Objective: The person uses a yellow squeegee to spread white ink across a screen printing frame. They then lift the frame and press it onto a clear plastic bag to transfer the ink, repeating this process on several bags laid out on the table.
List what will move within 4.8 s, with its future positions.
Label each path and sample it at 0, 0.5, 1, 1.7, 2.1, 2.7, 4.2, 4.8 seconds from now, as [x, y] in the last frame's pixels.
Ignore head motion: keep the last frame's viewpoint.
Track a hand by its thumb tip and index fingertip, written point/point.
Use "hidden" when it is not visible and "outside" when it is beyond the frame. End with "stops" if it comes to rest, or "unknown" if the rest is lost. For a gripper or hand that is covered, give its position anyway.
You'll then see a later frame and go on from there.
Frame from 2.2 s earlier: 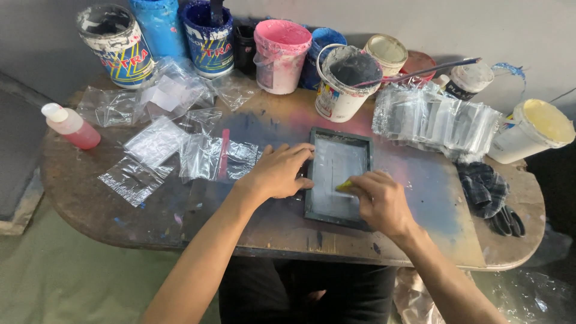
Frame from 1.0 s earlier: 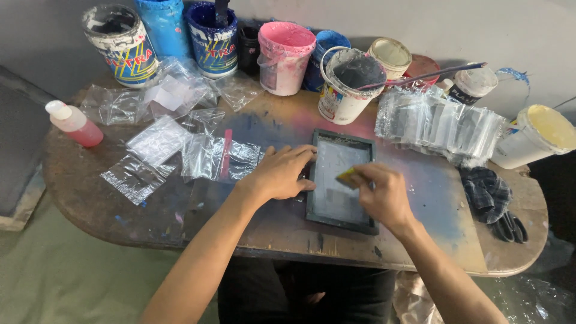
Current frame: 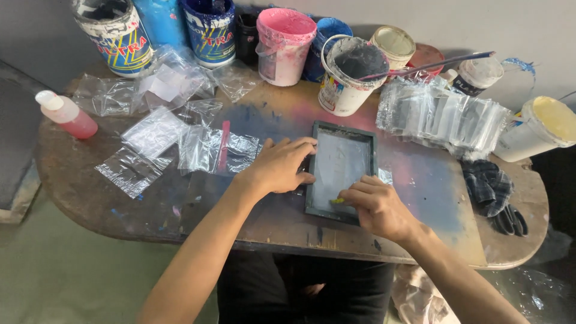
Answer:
yellow squeegee: [339, 200] [342, 141] [337, 201] [342, 157] [339, 200] [342, 144] [370, 182] [370, 182]
left hand: [314, 178]/[311, 155] [313, 177]/[310, 154] [314, 178]/[311, 155] [314, 177]/[312, 154] [314, 178]/[311, 154] [314, 178]/[311, 155] [316, 168]/[312, 156] [324, 162]/[306, 162]
right hand: [354, 196]/[338, 201] [345, 139]/[344, 140] [346, 199]/[335, 201] [349, 156]/[344, 157] [351, 199]/[339, 202] [343, 142]/[342, 140] [404, 178]/[403, 162] [394, 194]/[389, 181]

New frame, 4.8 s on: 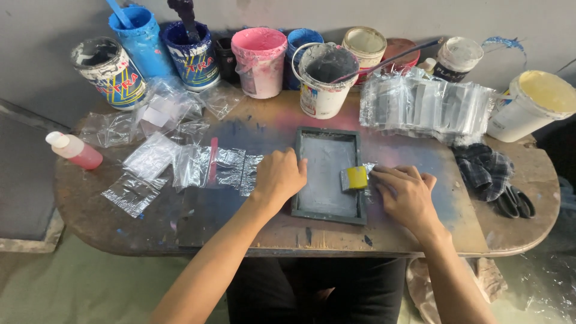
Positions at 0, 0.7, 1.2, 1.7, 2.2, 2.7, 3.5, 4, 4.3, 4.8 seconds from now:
yellow squeegee: [356, 178] [356, 178] [356, 175] [314, 168] [319, 174] stops
dark screen printing frame: [328, 175] [330, 173] [328, 172] [284, 166] [291, 172] stops
long clear plastic bag strip: [369, 178] [371, 180] [373, 181] [342, 181] [341, 182] [343, 183] [340, 181] stops
left hand: [306, 163]/[290, 166] [302, 161]/[291, 166] [299, 160]/[288, 167] [254, 151]/[244, 162] [261, 158]/[252, 166] [264, 159]/[253, 167] stops

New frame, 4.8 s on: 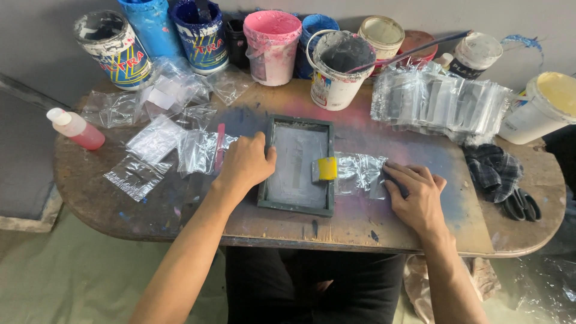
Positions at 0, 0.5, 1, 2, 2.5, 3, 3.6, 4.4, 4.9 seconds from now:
yellow squeegee: [326, 168] [326, 168] [325, 167] [307, 139] [298, 165] [288, 168] [301, 125] [301, 160] [287, 155]
long clear plastic bag strip: [351, 174] [290, 169] stops
left hand: [273, 152]/[261, 154] [277, 142]/[263, 137] [271, 142]/[267, 141] [264, 141]/[271, 127] [263, 143]/[273, 126] stops
right hand: [388, 182]/[385, 168] [354, 169]/[357, 166] [327, 163]/[338, 168] [301, 141]/[299, 135] [304, 167]/[299, 164] [292, 168]/[287, 172] [305, 126]/[302, 125] [306, 160]/[300, 156] [292, 151]/[283, 155]

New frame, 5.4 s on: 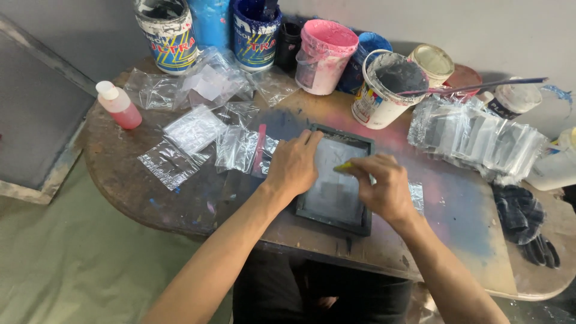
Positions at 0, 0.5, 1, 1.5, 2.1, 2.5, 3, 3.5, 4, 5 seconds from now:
yellow squeegee: [345, 167] [337, 165] [341, 184] [331, 161] [345, 165] [336, 138] [334, 198] [342, 137] [327, 194] [331, 198]
right hand: [349, 168]/[345, 166] [348, 168]/[339, 167] [346, 185]/[341, 180] [337, 161]/[330, 161] [354, 162]/[350, 156] [342, 140]/[337, 136] [347, 199]/[334, 200] [347, 139]/[344, 134] [340, 194]/[328, 198] [344, 199]/[329, 201]

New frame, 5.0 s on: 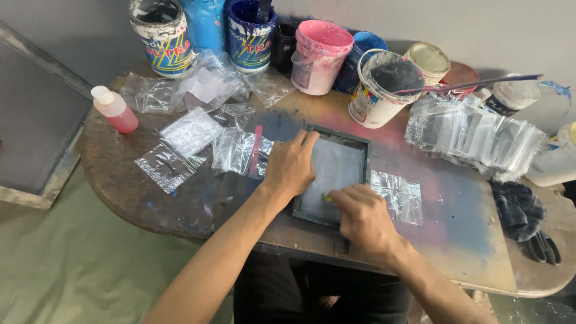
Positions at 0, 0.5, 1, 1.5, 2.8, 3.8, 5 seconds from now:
yellow squeegee: [328, 198] [343, 152] [323, 198] [342, 149] [329, 166] [359, 179] [363, 180]
left hand: [301, 156]/[316, 137] [303, 156]/[317, 138] [303, 156]/[316, 137] [302, 155]/[317, 136] [302, 155]/[317, 136] [301, 154]/[315, 135] [313, 161]/[299, 157]
right hand: [340, 199]/[326, 201] [347, 152]/[343, 146] [334, 198]/[321, 201] [349, 148]/[346, 145] [338, 169]/[329, 168] [362, 175]/[367, 168] [387, 201]/[382, 191]

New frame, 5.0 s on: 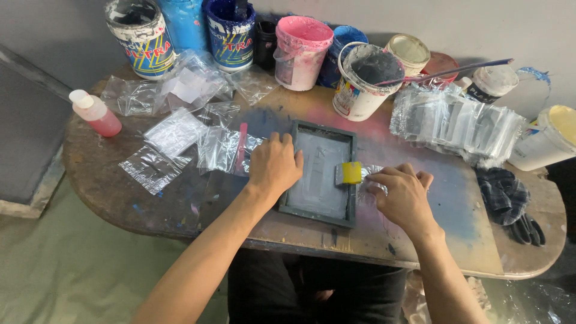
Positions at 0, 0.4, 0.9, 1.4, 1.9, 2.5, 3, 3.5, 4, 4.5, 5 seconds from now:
yellow squeegee: [349, 173] [349, 173] [349, 173] [351, 169] [314, 134] [309, 142] [311, 143] [316, 148] [325, 153] [347, 160] [346, 158]
dark screen printing frame: [320, 174] [320, 172] [322, 172] [320, 170] [278, 141] [276, 149] [280, 150] [283, 153] [294, 158] [318, 162] [319, 160]
long clear plastic bag strip: [368, 178] [370, 178] [372, 177] [369, 178] [344, 182] [348, 180] [358, 183] [361, 183] [380, 184] [388, 185] [386, 185]
left hand: [300, 156]/[286, 152] [294, 153]/[285, 153] [295, 152]/[287, 153] [287, 147]/[283, 151] [245, 113]/[235, 116] [243, 126]/[234, 131] [247, 127]/[234, 139] [252, 130]/[240, 140] [264, 133]/[251, 145] [291, 137]/[278, 146] [291, 136]/[279, 144]
right hand: [374, 192]/[370, 181] [374, 192]/[368, 183] [374, 191]/[368, 184] [375, 192]/[369, 183] [374, 191]/[369, 182] [388, 193]/[384, 184] [421, 190]/[424, 186] [422, 185]/[420, 187] [441, 179]/[436, 184] [445, 180]/[437, 175] [442, 182]/[440, 180]

